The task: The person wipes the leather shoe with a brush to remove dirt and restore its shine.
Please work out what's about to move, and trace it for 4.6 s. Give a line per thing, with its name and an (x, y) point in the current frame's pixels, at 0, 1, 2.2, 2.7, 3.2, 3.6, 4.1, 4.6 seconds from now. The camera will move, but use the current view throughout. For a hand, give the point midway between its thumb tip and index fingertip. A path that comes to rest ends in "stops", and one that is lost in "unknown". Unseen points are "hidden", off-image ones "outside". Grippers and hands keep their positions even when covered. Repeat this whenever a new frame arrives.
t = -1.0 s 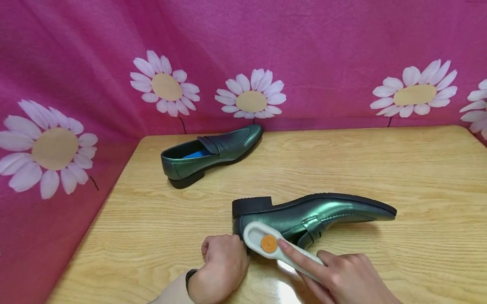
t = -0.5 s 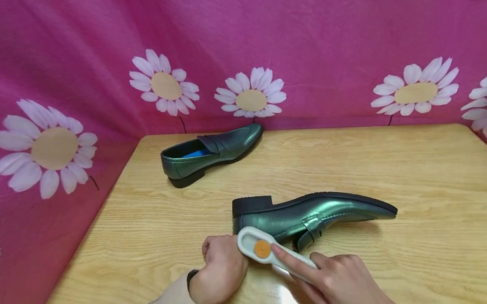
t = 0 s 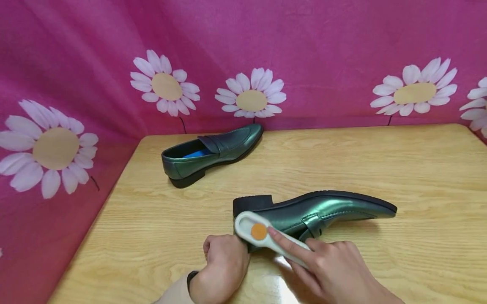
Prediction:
green leather loafer: (309, 213) (309, 210) (304, 196) (249, 183) (239, 174) stops
white shoe brush with orange button: (272, 238) (285, 235) hidden hidden (363, 226) (367, 216) (402, 202) (416, 217)
right hand: (279, 241) (292, 233) unknown

